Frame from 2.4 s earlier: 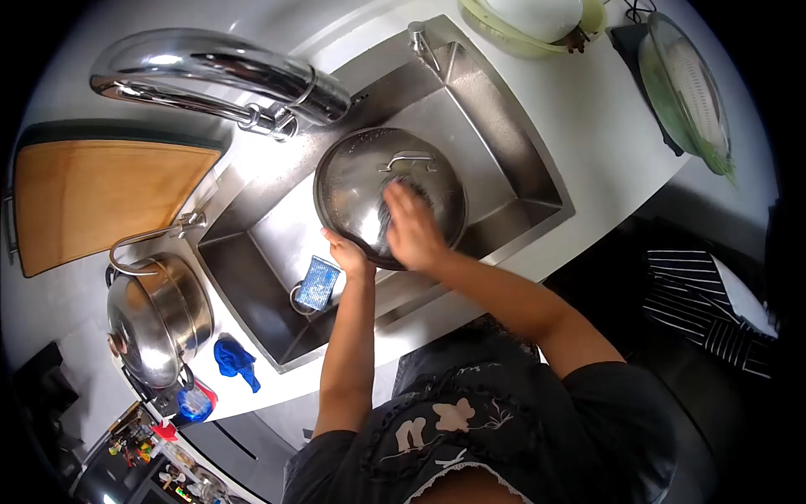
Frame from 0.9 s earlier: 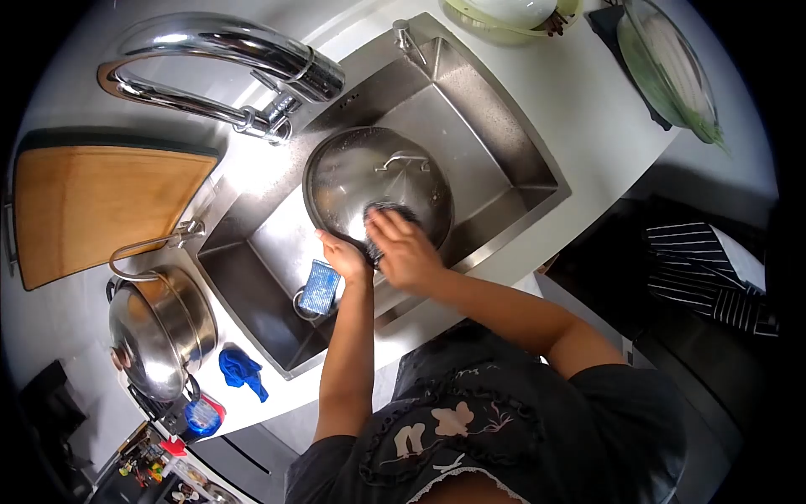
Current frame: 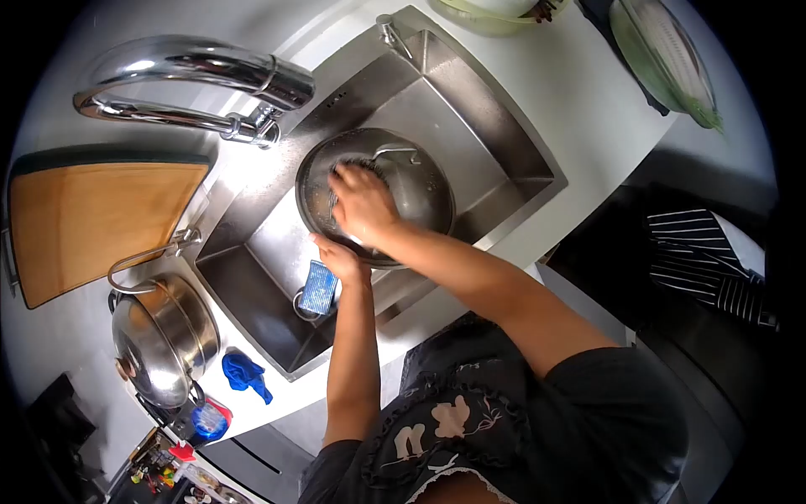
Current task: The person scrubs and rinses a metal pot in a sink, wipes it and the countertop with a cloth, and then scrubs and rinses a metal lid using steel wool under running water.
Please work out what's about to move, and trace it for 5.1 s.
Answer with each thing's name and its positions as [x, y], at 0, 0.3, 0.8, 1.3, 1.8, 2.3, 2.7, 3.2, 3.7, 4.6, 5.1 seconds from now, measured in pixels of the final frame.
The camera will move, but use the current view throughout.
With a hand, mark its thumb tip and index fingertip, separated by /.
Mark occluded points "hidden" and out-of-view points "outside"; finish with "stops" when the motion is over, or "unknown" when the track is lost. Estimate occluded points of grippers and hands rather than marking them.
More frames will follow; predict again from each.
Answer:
domed metal pot lid: [375, 197] [369, 200] [368, 190] [369, 193] [367, 196] [366, 190] [399, 161] [380, 186] [373, 186] [387, 170] [389, 165]
steel wool scrubber: [350, 180] [427, 178] [408, 200] [432, 190] [355, 138] [401, 138] [451, 133] [492, 167] [423, 202] [414, 163] [409, 100]
left hand: [310, 236]/[331, 217] [304, 241]/[322, 223] [307, 238]/[320, 214] [310, 243]/[324, 230] [306, 245]/[321, 236] [306, 238]/[320, 228] [364, 195]/[358, 212] [368, 252]/[369, 243] [334, 226]/[319, 231] [334, 200]/[332, 213] [338, 186]/[334, 198]
right hand: [341, 206]/[335, 175] [432, 183]/[428, 160] [398, 232]/[391, 196] [425, 181]/[434, 169] [367, 156]/[343, 149] [403, 129]/[393, 133] [454, 112]/[442, 120] [496, 150]/[487, 148] [431, 211]/[418, 196] [437, 168]/[414, 168] [426, 116]/[404, 111]

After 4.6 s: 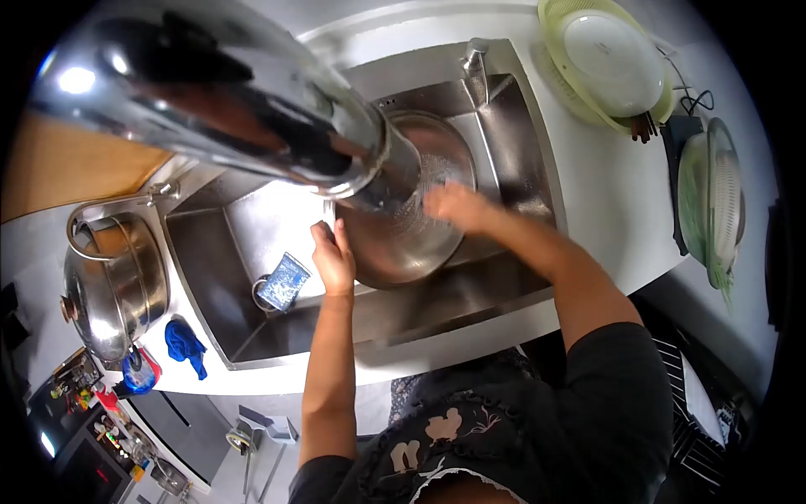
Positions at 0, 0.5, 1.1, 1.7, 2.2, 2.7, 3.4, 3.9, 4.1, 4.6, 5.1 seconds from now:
domed metal pot lid: [405, 208] [410, 205] [415, 204] [419, 205] [419, 209] [419, 197] [411, 210] [410, 212] [411, 211] [416, 203] [412, 200]
steel wool scrubber: [431, 202] [455, 136] [450, 248] [379, 261] [366, 235] [371, 163] [416, 131] [442, 154] [437, 135] [477, 197] [446, 161]
left hand: [337, 219]/[330, 231] [347, 206]/[337, 214] [353, 204]/[351, 214] [358, 210]/[360, 224] [373, 272]/[363, 238] [382, 253]/[361, 235] [375, 260]/[355, 252] [364, 261]/[343, 253] [356, 251]/[334, 235] [349, 229]/[339, 241] [350, 218]/[343, 235]
right hand: [452, 217]/[428, 206] [465, 160]/[446, 145] [457, 269]/[441, 245] [372, 269]/[374, 248] [358, 232]/[359, 223] [360, 166]/[368, 168] [418, 110]/[418, 121] [431, 144]/[439, 144] [430, 162]/[435, 135] [471, 199]/[487, 194] [451, 187]/[441, 164]

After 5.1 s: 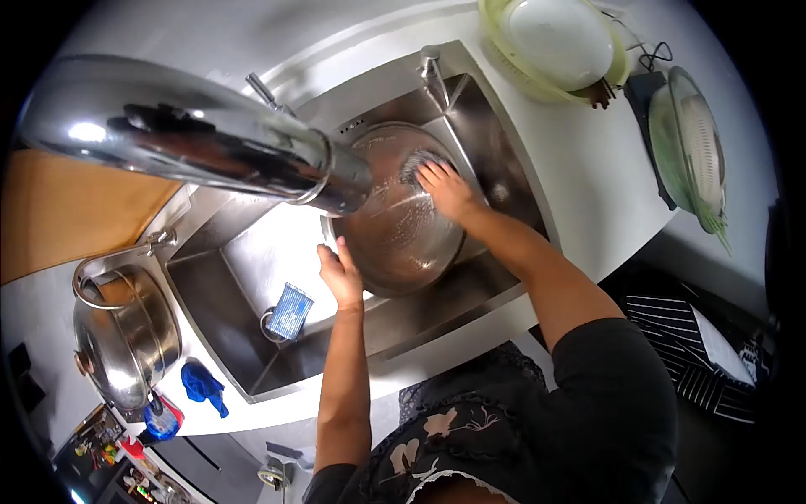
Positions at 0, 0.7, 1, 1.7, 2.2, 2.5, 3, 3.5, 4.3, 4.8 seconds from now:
steel wool scrubber: [423, 169] [395, 160] [371, 267] [396, 139] [416, 272] [417, 187] [439, 263] [435, 278] [369, 276] [374, 232]
left hand: [340, 237]/[337, 255] [341, 237]/[342, 250] [338, 236]/[339, 249] [341, 233]/[339, 252] [337, 231]/[339, 252] [344, 227]/[347, 248] [339, 218]/[344, 239] [334, 220]/[341, 237] [321, 231]/[347, 245] [378, 256]/[356, 239]
right hand: [432, 192]/[419, 173] [396, 186]/[390, 153] [381, 279]/[357, 262] [423, 153]/[395, 148] [435, 293]/[409, 278] [419, 211]/[406, 186] [455, 275]/[435, 267] [444, 287]/[432, 281] [371, 286]/[371, 266] [362, 233]/[372, 222]

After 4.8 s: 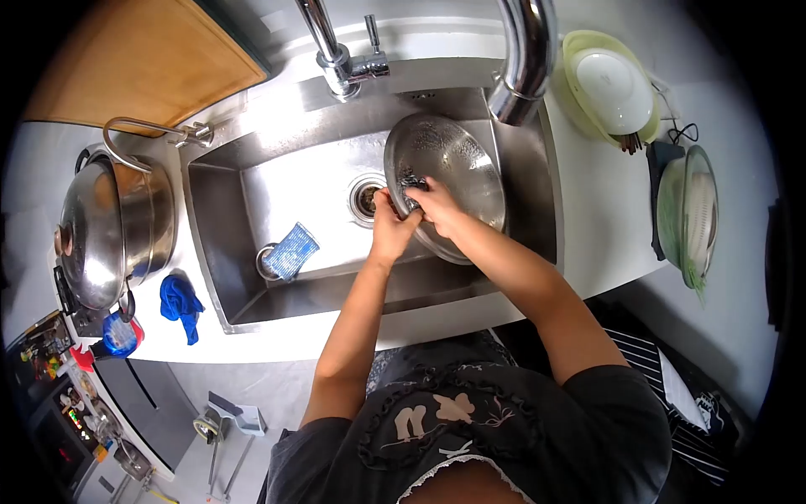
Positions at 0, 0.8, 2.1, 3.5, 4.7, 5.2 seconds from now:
domed metal pot lid: [447, 184] [447, 187] [458, 216] [445, 244] [403, 182] [430, 184]
steel wool scrubber: [414, 192] [450, 129] [434, 179] [424, 213] [512, 218] [533, 210]
left hand: [417, 210]/[401, 190] [415, 227]/[399, 218] [413, 197]/[399, 195] [402, 212]/[396, 210] [298, 216]/[289, 206] [356, 198]/[353, 201]
right hand: [406, 188]/[412, 183] [455, 112]/[454, 118] [454, 178]/[444, 166] [438, 215]/[436, 202] [510, 215]/[505, 189] [524, 214]/[526, 195]

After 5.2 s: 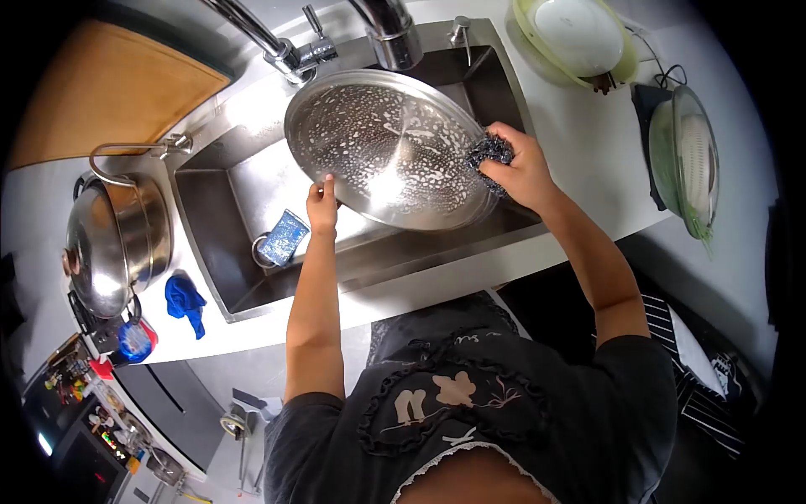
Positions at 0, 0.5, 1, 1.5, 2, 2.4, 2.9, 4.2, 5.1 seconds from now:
domed metal pot lid: [390, 151] [392, 182] [368, 170] [372, 168] [376, 163] [377, 161] [405, 159] [422, 161] [392, 223]
steel wool scrubber: [490, 160] [444, 222] [351, 186] [352, 110] [345, 119] [409, 95] hidden hidden [441, 145]
chrome faucet lever: [314, 21] [314, 21] [314, 21] [314, 21] [314, 21] [314, 21] [331, 25] stops
left hand: [328, 177]/[329, 180] [319, 182]/[327, 183] [299, 178]/[324, 170] [302, 183]/[327, 179] [292, 171]/[327, 163] [309, 161]/[333, 160] [344, 152]/[363, 162] [325, 128]/[361, 132] [367, 234]/[351, 224]
right hand: [480, 165]/[480, 145] [457, 232]/[446, 227] [370, 217]/[347, 191] [353, 115]/[347, 112] [347, 129]/[338, 125] [421, 117]/[407, 99] [347, 19]/[325, 6] [491, 156]/[486, 160] [488, 163]/[461, 176]

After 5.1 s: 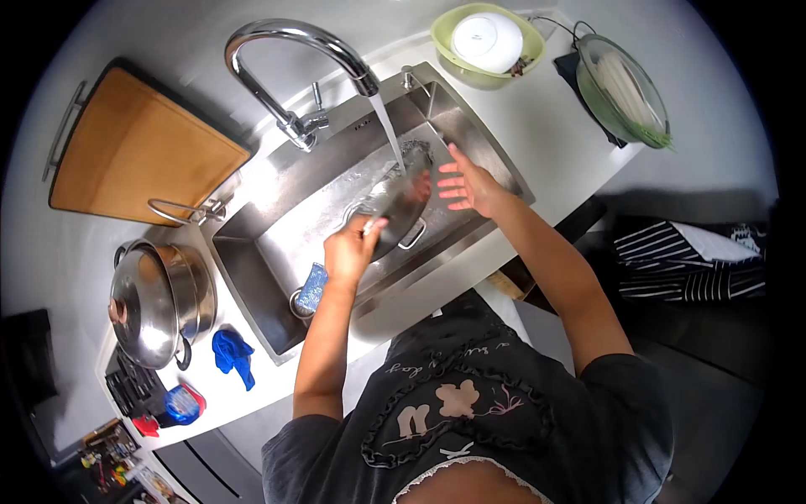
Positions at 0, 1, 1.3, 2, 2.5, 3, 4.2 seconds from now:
domed metal pot lid: [398, 212] [435, 170] [395, 213] [388, 189] [406, 156] [365, 162] [437, 154]
left hand: [381, 222]/[369, 223] [380, 208]/[382, 211] [319, 221]/[322, 223] [340, 242]/[339, 243] [360, 216]/[353, 214] [318, 211]/[305, 206] [388, 198]/[385, 196]
right hand: [450, 150]/[441, 176] [482, 139]/[482, 141] [470, 189]/[467, 192] [437, 150]/[438, 144] [479, 135]/[481, 127] [430, 152]/[431, 146] [459, 99]/[460, 93]

